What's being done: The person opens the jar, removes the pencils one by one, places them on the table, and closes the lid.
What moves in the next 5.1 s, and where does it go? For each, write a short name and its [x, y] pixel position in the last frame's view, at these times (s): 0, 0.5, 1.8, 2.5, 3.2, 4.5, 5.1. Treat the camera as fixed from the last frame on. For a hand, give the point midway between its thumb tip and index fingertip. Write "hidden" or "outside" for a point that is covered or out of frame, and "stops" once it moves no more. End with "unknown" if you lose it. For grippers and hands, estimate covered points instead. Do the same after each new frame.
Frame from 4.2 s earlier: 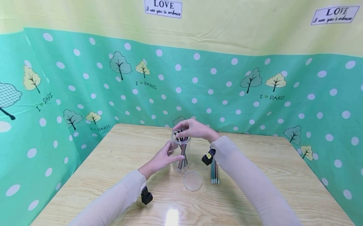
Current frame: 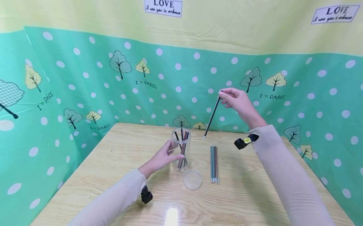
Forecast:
black and yellow striped pencil: [212, 117] [222, 135] [221, 165] stops
right hand: [217, 93] [224, 113] [220, 148] [218, 149] [217, 149] [212, 134] [196, 127]

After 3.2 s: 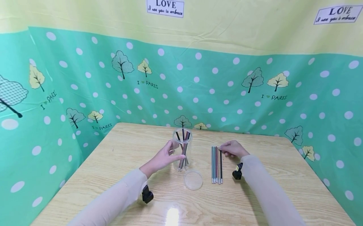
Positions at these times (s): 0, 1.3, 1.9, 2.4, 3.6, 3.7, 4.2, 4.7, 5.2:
right hand: [218, 150] [214, 135] [197, 127] [183, 128] [174, 133] [174, 133] [173, 133] [173, 132] [172, 128]

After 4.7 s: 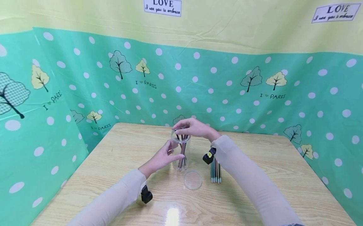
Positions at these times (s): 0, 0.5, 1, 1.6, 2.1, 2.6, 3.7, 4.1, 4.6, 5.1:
dark striped pencil: [181, 148] [180, 146] [179, 141] [178, 133] [179, 124] [187, 118] [213, 124] [221, 140] [224, 155] [224, 163]
right hand: [172, 132] [170, 128] [171, 123] [171, 112] [178, 102] [190, 94] [215, 100] [220, 118] [222, 135] [223, 146]

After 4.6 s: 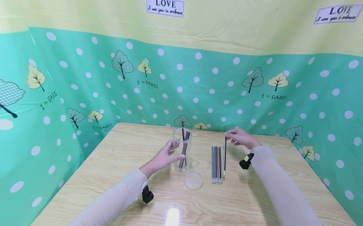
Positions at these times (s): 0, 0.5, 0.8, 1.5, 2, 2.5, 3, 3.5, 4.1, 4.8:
dark striped pencil: [225, 155] [225, 164] [224, 165] stops
right hand: [223, 135] [224, 146] [222, 148] [220, 150] [220, 149] [220, 148] [221, 140] [214, 131] [195, 127] [180, 130]

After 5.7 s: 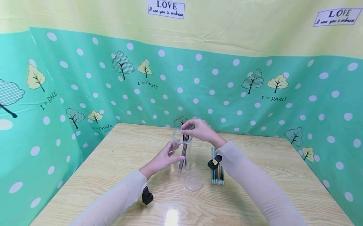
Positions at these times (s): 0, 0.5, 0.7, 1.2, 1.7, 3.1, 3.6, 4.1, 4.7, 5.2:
black and silver striped pencil: [185, 148] [183, 147] [182, 144] [182, 142] [182, 135] [205, 120] [212, 122] [224, 142] [228, 162] [225, 167]
right hand: [179, 132] [179, 129] [180, 126] [180, 121] [184, 114] [218, 99] [225, 103] [229, 123] [228, 142] [223, 149]

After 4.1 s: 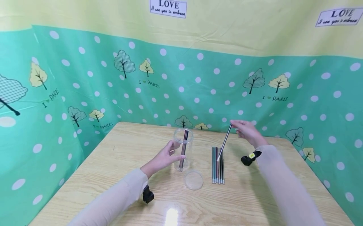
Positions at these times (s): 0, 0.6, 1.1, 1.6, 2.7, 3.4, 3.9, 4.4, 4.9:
black and silver striped pencil: [225, 142] [229, 161] [226, 166] stops
right hand: [230, 123] [229, 141] [224, 148] [222, 150] [223, 148] [221, 138] [210, 129] [194, 127] [183, 131]

